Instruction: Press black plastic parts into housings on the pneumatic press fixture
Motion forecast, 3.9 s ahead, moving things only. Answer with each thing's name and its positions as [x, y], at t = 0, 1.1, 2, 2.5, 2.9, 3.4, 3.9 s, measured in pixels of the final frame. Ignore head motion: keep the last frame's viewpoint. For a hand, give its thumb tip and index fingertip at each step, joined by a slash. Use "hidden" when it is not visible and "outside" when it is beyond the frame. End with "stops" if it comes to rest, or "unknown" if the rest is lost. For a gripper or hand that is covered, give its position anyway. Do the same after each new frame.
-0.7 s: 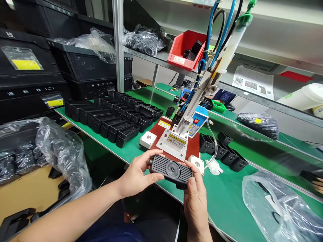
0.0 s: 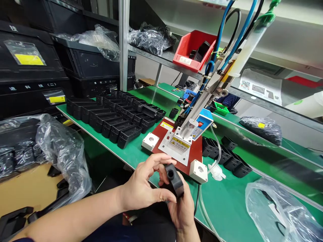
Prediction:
left hand: [176, 205]/[171, 159] [173, 193]/[176, 165] [163, 164]/[163, 165] [165, 171]/[162, 174] [164, 178]/[159, 178] [164, 178]/[164, 177] [164, 181]/[165, 179]
right hand: [182, 175]/[170, 172] [191, 177]/[186, 171] [193, 174]/[189, 172] stops

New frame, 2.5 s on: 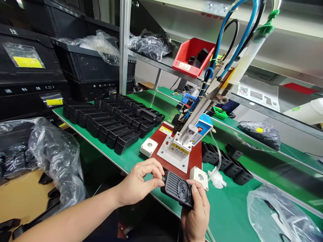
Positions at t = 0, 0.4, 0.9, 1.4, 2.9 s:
left hand: [164, 181]/[161, 184] [163, 189]/[157, 189] [163, 189]/[163, 188] [162, 192]/[164, 190] [166, 191]/[171, 185]
right hand: [194, 184]/[189, 183] [193, 184]/[188, 183] [193, 183]/[187, 183] [194, 183]/[189, 183] [176, 179]/[172, 178]

